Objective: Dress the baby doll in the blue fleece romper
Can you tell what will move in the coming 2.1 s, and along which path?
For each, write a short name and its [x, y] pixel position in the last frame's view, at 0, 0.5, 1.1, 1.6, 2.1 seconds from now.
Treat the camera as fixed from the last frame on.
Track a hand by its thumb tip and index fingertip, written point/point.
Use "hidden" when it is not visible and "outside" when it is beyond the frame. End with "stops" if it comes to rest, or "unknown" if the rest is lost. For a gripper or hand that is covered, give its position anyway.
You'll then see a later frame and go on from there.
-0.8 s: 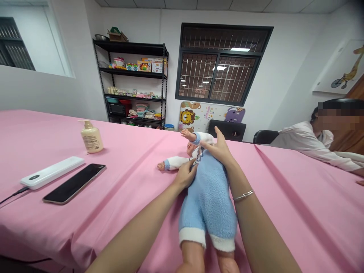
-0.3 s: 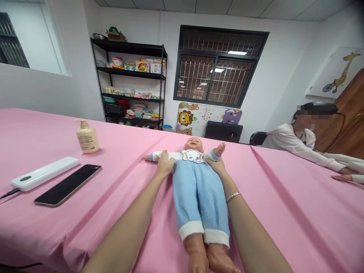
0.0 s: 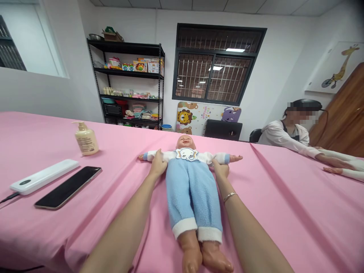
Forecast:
left hand: [164, 161]/[161, 150] [166, 164]/[170, 158] [165, 161]/[169, 160] [173, 168]/[173, 167] [166, 159]/[166, 157]
right hand: [213, 160]/[218, 163] [223, 169]/[232, 165] [168, 240]/[180, 243] [208, 166]/[206, 167] [192, 186]/[195, 183]

